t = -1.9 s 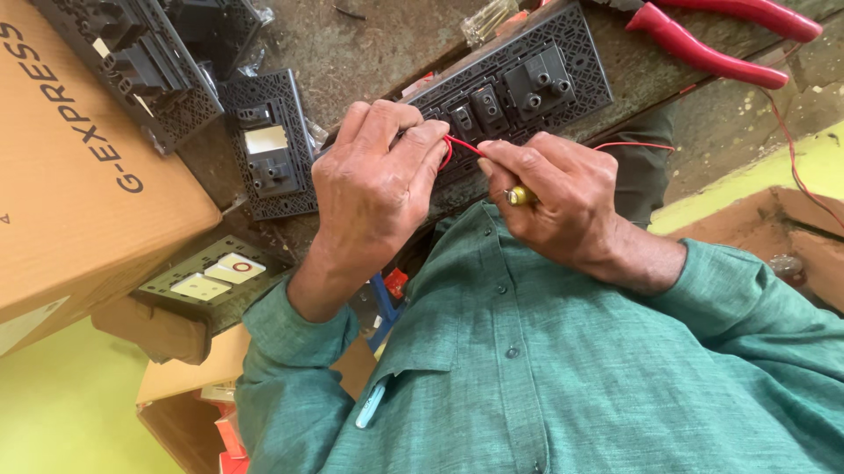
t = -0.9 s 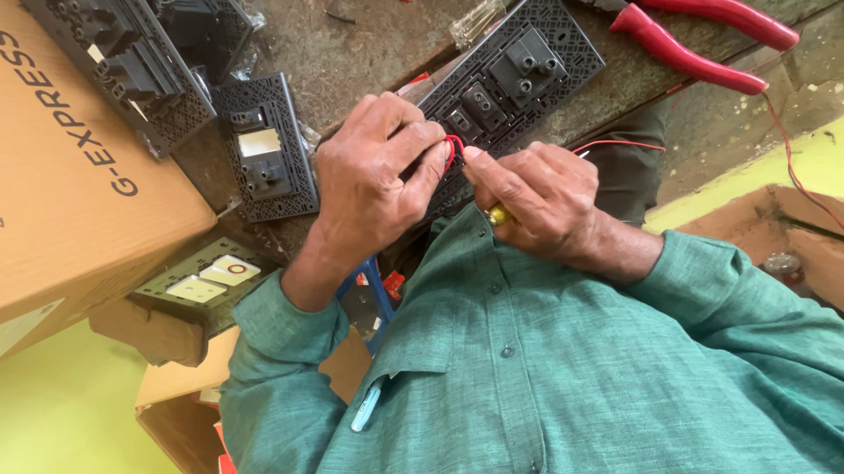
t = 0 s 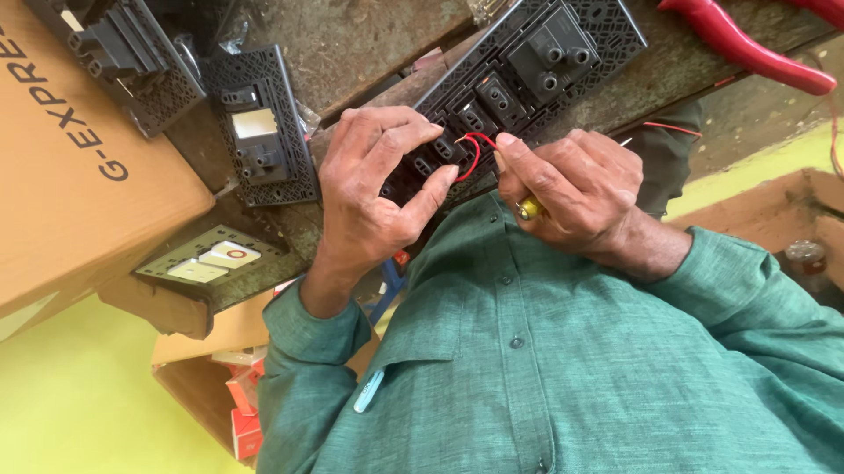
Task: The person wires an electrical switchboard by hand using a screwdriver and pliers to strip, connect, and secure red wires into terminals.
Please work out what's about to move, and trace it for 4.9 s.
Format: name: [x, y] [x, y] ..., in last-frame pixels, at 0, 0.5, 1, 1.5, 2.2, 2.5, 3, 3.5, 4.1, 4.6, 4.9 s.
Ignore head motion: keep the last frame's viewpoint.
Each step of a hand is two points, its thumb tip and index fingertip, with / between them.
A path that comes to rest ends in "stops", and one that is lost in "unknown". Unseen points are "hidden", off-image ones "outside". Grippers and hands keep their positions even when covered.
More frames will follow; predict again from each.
long black switchboard: [485, 116] [487, 108] [483, 113] [475, 115] [453, 72] [426, 126] [430, 145] [435, 152] [428, 154] [428, 156] [424, 161]
yellow screwdriver: [533, 207] [527, 209] [516, 212] [510, 196] [492, 162] [514, 158] [466, 133] [410, 171] [387, 171] [383, 167] [380, 175]
long red wire: [659, 126] [685, 111] [671, 116] [647, 123] [693, 88] [492, 177] [497, 190] [491, 191] [489, 191] stops
left hand: [449, 170]/[434, 130] [450, 171]/[439, 123] [459, 188]/[450, 134] [449, 195]/[440, 137] [400, 143]/[414, 113] [396, 158]/[410, 140] [414, 146]/[435, 136] [417, 155]/[439, 144] [418, 150]/[434, 140] stops
right hand: [514, 152]/[501, 136] [509, 154]/[495, 139] [497, 169]/[483, 147] [496, 171]/[473, 149] [465, 176]/[463, 148] [485, 163]/[482, 132] [438, 156]/[486, 17] [418, 171]/[363, 136] [401, 176]/[340, 148] [397, 177]/[338, 147] [394, 178]/[333, 151]

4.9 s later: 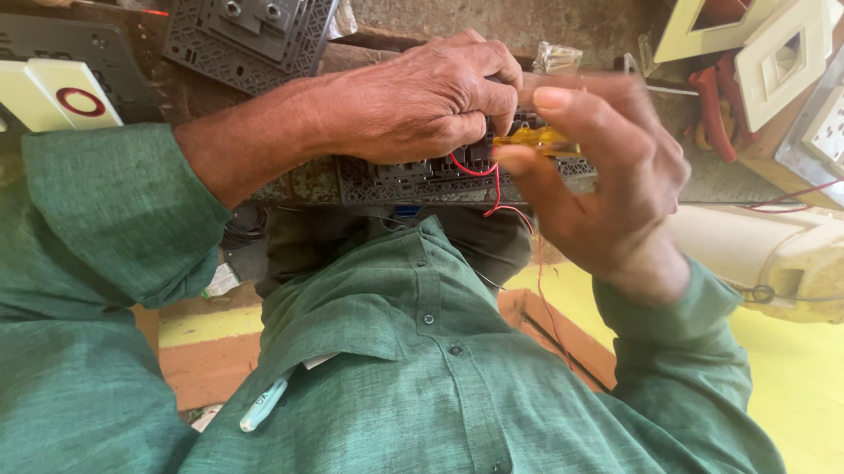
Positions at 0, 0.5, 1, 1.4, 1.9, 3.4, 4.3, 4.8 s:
long black switchboard: [472, 147] [472, 148] [471, 148] [461, 154] [435, 173] [508, 123] [506, 131] [493, 126]
yellow screwdriver: [541, 140] [554, 127] [513, 122] [557, 104] hidden hidden hidden hidden
long red wire: [514, 209] [514, 210] [513, 206] [507, 199] [557, 286] [515, 207] [528, 141] [509, 246]
left hand: [476, 130]/[491, 136] [476, 125]/[495, 125] [483, 116]/[494, 128] [481, 110]/[510, 110] [482, 111]/[508, 94] [482, 168]/[502, 142] [507, 172]/[524, 140] [477, 208]/[476, 190]
right hand: [506, 148]/[570, 89] [522, 144]/[571, 81] [579, 134]/[566, 99] [569, 145]/[551, 117] [556, 153]/[581, 132] [579, 176]/[599, 187] [565, 152]/[573, 150] [496, 218]/[502, 198]

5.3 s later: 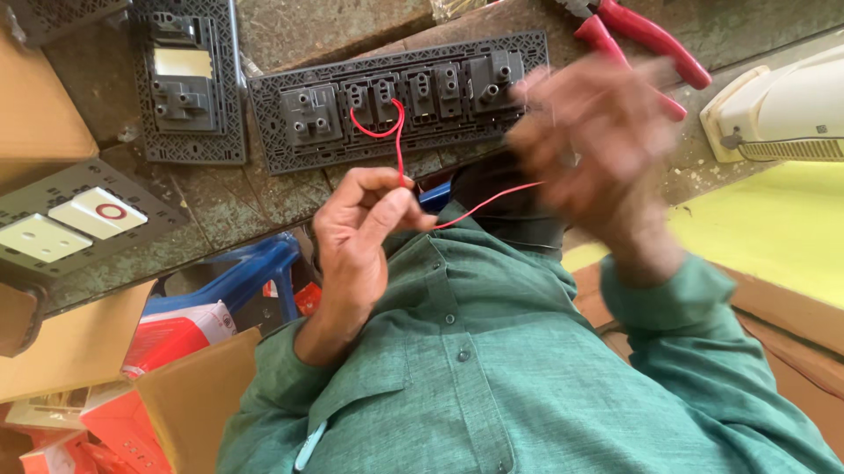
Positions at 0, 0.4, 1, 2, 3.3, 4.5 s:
red-handled pliers: [620, 33] [641, 29] [443, 208] [443, 204] [518, 178] [452, 113]
long red wire: [491, 200] [471, 186] [479, 191] [495, 193] [451, 186] [451, 186]
short red jumper wire: hidden hidden hidden [413, 136] [404, 125] [379, 109]
left hand: [397, 195]/[402, 185] [368, 185]/[364, 180] [376, 190]/[372, 183] [374, 197]/[367, 196] [422, 100]/[415, 94] [397, 102]/[390, 98]
right hand: [522, 127]/[528, 93] [640, 71]/[647, 32] [461, 252]/[442, 232] [440, 241]/[442, 209] [514, 212]/[490, 189] [465, 169]/[475, 93]

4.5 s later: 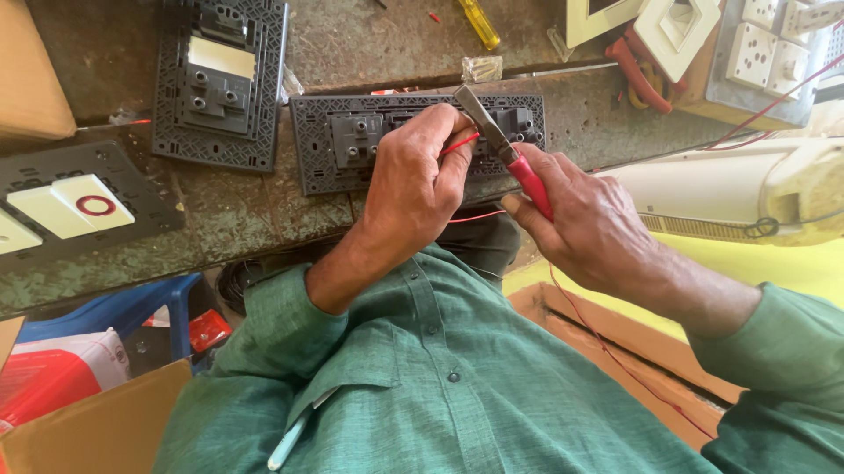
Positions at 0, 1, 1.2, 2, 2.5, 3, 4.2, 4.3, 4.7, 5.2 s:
red-handled pliers: [514, 158] [516, 155] [527, 136] [602, 82] [567, 222] [530, 230] [593, 138] [593, 133] [601, 130] [601, 130]
long red wire: [477, 217] [477, 217] [477, 217] [477, 217] [526, 207] [501, 201] [495, 234] [492, 236] [492, 235] [486, 232]
short red jumper wire: [459, 144] [457, 147] [460, 147] [475, 146] [475, 146] [475, 146] [475, 146] [475, 146] [476, 153] [468, 146]
left hand: [468, 141]/[462, 136] [475, 137]/[465, 137] [476, 136]/[470, 132] [476, 169]/[463, 133] [528, 200]/[527, 186] [510, 210]/[510, 207] [459, 190]/[465, 180] [452, 181]/[456, 169] [456, 149]/[454, 138] [475, 154]/[473, 142]
right hand: [509, 205]/[519, 145] [520, 189]/[533, 163] [546, 157]/[559, 131] [600, 134]/[579, 126] [565, 256]/[535, 224] [519, 265]/[531, 205] [576, 157]/[610, 117] [577, 153]/[609, 115] [490, 139]/[487, 115] [483, 146]/[485, 133]

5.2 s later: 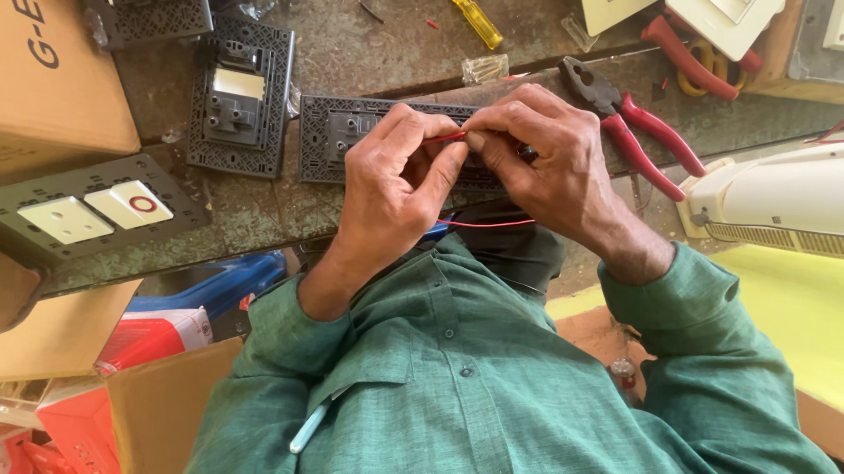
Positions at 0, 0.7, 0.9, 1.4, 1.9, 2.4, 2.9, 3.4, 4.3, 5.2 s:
red-handled pliers: [624, 121] [624, 121] [624, 121] [624, 121] [624, 121] [624, 121] [624, 121] [624, 121] [624, 121] [616, 187]
short red jumper wire: [448, 136] [465, 138] [465, 142] [464, 153] hidden hidden hidden hidden [465, 149] [459, 152]
left hand: [459, 144]/[455, 131] [460, 148]/[458, 130] [458, 158]/[464, 139] [461, 160]/[457, 143] [456, 161]/[458, 144] [451, 170]/[459, 147] [457, 169]/[460, 152] [458, 168]/[460, 152] [459, 156]/[459, 141] [448, 160]/[450, 142]
right hand: [472, 135]/[472, 123] [471, 142]/[479, 135] [478, 141]/[487, 147] [500, 147]/[478, 142] [494, 156]/[470, 142] [485, 154]/[493, 151] [497, 151]/[475, 145] [477, 158]/[495, 155] [513, 147]/[549, 147] [615, 224]/[576, 191]

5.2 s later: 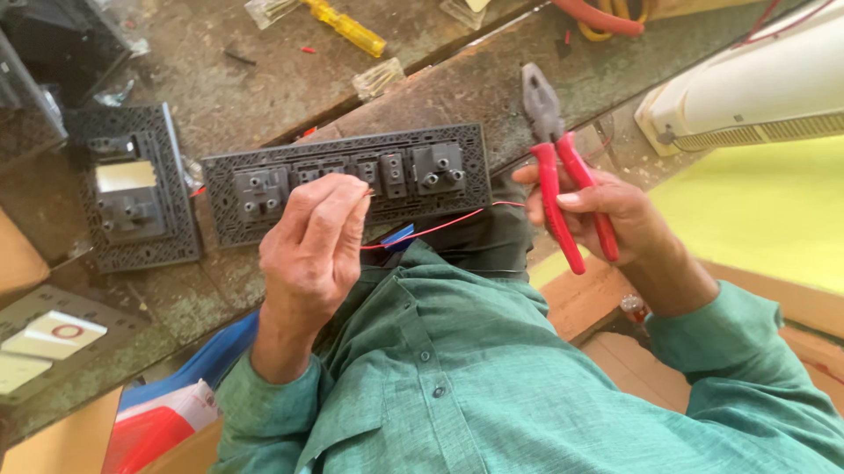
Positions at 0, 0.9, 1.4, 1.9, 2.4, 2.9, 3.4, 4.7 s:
red-handled pliers: [557, 158] [504, 139] [512, 143] [523, 173] [514, 181] [509, 186] [510, 201] [593, 63]
long red wire: [435, 228] [431, 230] [437, 225] [450, 219] [460, 217] [437, 225] [421, 229] [410, 220]
short red jumper wire: [369, 192] [388, 183] [371, 179] [356, 174] [359, 178] [359, 178] [357, 180] [394, 208]
left hand: [367, 198]/[359, 184] [385, 195]/[375, 174] [383, 199]/[382, 171] [387, 208]/[395, 175] [386, 208]/[394, 181] [386, 207]/[395, 184] [384, 208]/[390, 190] [386, 251]/[341, 162]
right hand: [565, 197]/[522, 172] [530, 154]/[504, 94] [543, 149]/[523, 90] [569, 218]/[532, 152] [570, 202]/[528, 162] [580, 220]/[522, 153] [569, 225]/[553, 223] [405, 72]/[431, 51]

